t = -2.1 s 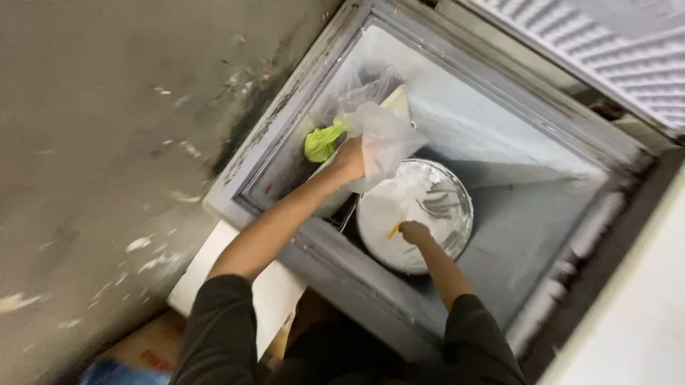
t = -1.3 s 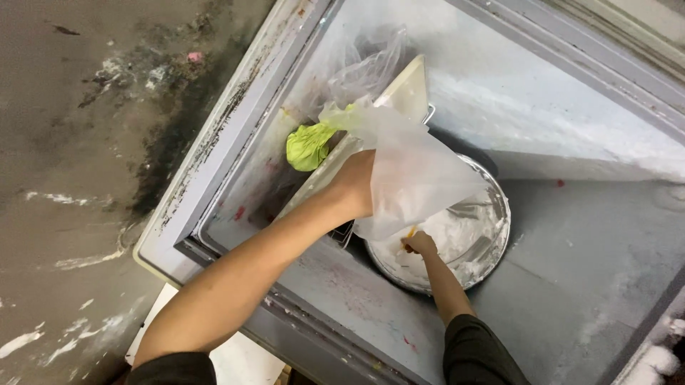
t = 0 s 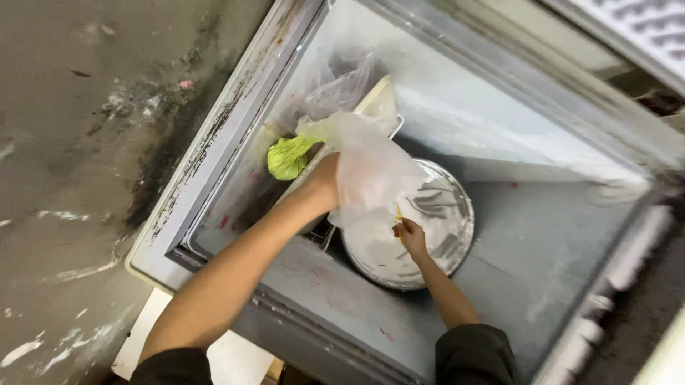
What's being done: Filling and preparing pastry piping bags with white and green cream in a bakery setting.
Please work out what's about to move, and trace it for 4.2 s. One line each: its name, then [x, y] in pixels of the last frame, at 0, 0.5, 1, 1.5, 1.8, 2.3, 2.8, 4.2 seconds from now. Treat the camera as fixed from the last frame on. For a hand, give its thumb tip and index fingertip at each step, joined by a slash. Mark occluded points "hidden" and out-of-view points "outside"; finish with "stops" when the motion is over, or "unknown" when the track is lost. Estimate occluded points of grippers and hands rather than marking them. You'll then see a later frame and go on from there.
clear piping bag with white cream: [371, 176] [308, 224] outside outside outside outside outside outside
yellow-handled spatula: [399, 215] [462, 259] hidden hidden hidden hidden hidden hidden
left hand: [375, 199]/[368, 185] [369, 264]/[356, 194] outside unknown
right hand: [398, 222]/[397, 218] [450, 249]/[441, 245] outside outside outside unknown

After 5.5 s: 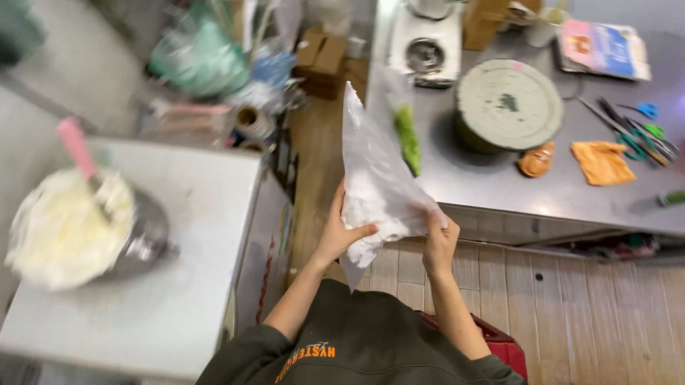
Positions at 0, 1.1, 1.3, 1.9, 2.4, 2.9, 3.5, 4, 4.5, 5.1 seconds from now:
clear piping bag with white cream: [375, 192] [523, 82] [537, 73] [530, 75] [509, 99] [531, 123] [550, 118] [549, 111] [534, 118] [525, 117]
orange cloth: [603, 163] [603, 163] [599, 157] [591, 164] [619, 174] [593, 96] [586, 84] [639, 95] [602, 92] [580, 106]
left hand: [377, 229]/[348, 177] [519, 93]/[508, 61] [534, 113]/[523, 84] [543, 86]/[538, 73] [530, 47]/[528, 60] [577, 88]/[568, 90] [589, 77]/[580, 82] [568, 68]/[559, 75] [553, 70]/[546, 74] [560, 59]/[547, 70]
right hand: [430, 209]/[422, 200] [601, 170]/[610, 162] [604, 156]/[612, 144] [593, 153]/[599, 155] [635, 151]/[617, 143] [619, 82]/[595, 77] [591, 72]/[586, 75] [666, 79]/[644, 84] [645, 80]/[623, 68] [579, 99]/[574, 99]

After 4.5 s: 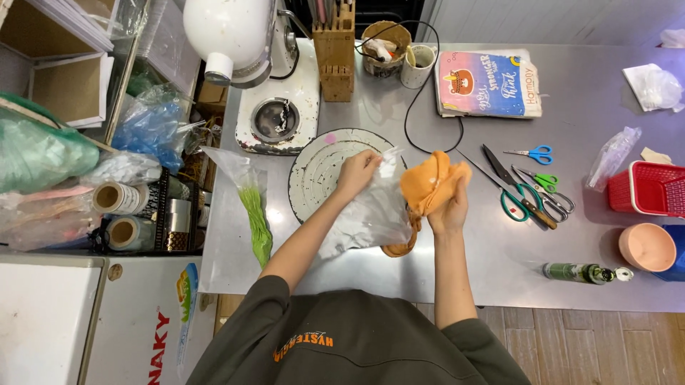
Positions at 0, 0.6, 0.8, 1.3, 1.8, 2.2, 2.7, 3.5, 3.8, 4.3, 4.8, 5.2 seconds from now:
clear piping bag with white cream: [366, 214] [352, 215] [349, 212] [334, 218] [316, 224] [314, 222] [321, 214] [314, 221] [322, 221] [338, 222] [315, 222] [309, 220]
orange cloth: [432, 184] [404, 207] [387, 208] [427, 204] [368, 172] [381, 161] [445, 167] [388, 154] [436, 166] [441, 222] [377, 180] [425, 166]
left hand: [381, 157]/[378, 158] [383, 147]/[377, 154] [383, 148]/[379, 152] [371, 184]/[371, 168] [369, 196]/[368, 181] [372, 193]/[370, 176] [372, 183]/[366, 168] [356, 193]/[343, 169] [364, 187]/[351, 177] [366, 182]/[366, 185] [352, 202]/[348, 186] [355, 205]/[341, 180]
right hand: [469, 177]/[448, 159] [389, 209]/[396, 198] [374, 216]/[392, 201] [434, 195]/[435, 187] [373, 190]/[372, 163] [387, 176]/[388, 154] [463, 168]/[456, 156] [389, 174]/[393, 153] [459, 169]/[443, 156] [477, 222]/[449, 201] [384, 199]/[394, 174] [439, 168]/[429, 157]

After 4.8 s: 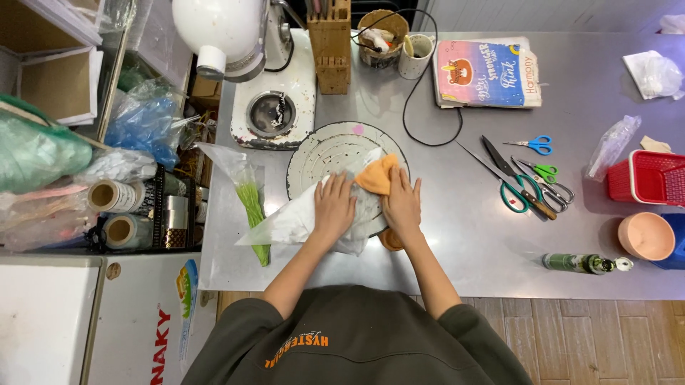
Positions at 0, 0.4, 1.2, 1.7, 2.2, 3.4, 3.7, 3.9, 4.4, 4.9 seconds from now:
clear piping bag with white cream: [316, 217] [310, 215] [341, 221] [342, 233] [369, 231] [385, 204] [387, 196] [377, 186] [382, 194] [364, 198]
orange cloth: [378, 174] [411, 160] [407, 203] [391, 203] [412, 187] [449, 241] stops
left hand: [353, 197]/[349, 180] [356, 199]/[342, 174] [364, 175]/[361, 173] [374, 185]/[372, 180] [385, 190]/[384, 175] [370, 183]/[368, 161] [364, 165]/[363, 144] [366, 197]/[339, 146] [373, 189]/[367, 180] [352, 187]/[344, 179]
right hand: [386, 193]/[396, 167] [441, 161]/[430, 150] [432, 195]/[411, 181] [375, 195]/[400, 169] [407, 171]/[417, 163] [432, 218]/[442, 195] [428, 204]/[418, 180] [426, 180]/[411, 170] [480, 186]/[451, 174] [434, 195]/[434, 196]

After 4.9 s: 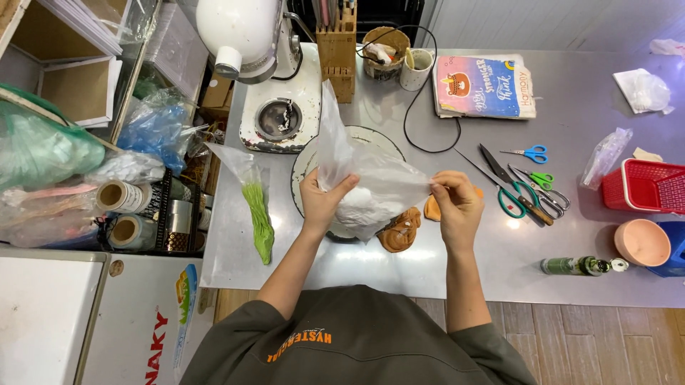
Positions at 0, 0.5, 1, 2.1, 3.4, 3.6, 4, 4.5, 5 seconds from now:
clear piping bag with white cream: [366, 187] [365, 191] [371, 192] [418, 217] [427, 227] [464, 221] [439, 219] [420, 228] [418, 222]
left hand: [355, 177]/[348, 170] [351, 179]/[342, 169] [343, 171]/[342, 166] [409, 260]/[404, 195] [398, 270]/[402, 205] [369, 237]/[370, 225] [382, 226]/[385, 214] [407, 263]/[412, 209] [397, 248]/[408, 210]
right hand: [433, 185]/[432, 185] [448, 217]/[466, 170] [406, 197]/[378, 186] [457, 186]/[441, 210] [494, 193]/[464, 227] [557, 213]/[514, 231] [516, 213]/[479, 225] [437, 219]/[415, 193] [452, 225]/[431, 192]

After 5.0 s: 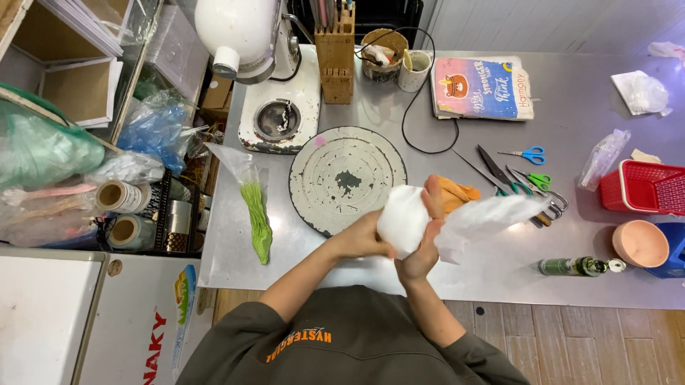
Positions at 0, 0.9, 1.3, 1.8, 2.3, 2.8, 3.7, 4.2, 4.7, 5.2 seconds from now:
clear piping bag with white cream: [413, 219] [412, 222] [411, 223] [408, 222] [395, 226] [397, 232] [394, 220] [403, 218] [410, 228] [407, 227]
left hand: [392, 245]/[404, 207] [400, 271]/[408, 207] [398, 252]/[410, 212] [398, 258]/[408, 212] [395, 267]/[399, 215] [395, 278]/[392, 246] [401, 261]/[400, 223] [397, 255]/[402, 227] [375, 278]/[378, 255] [389, 251]/[378, 219]
right hand: [447, 222]/[427, 190] [440, 230]/[430, 189] [443, 222]/[428, 184] [418, 229]/[413, 197] [409, 228]/[400, 195] [426, 216]/[404, 191] [421, 213]/[415, 184] [419, 210]/[419, 181] [451, 189]/[425, 194] [449, 182]/[432, 198]

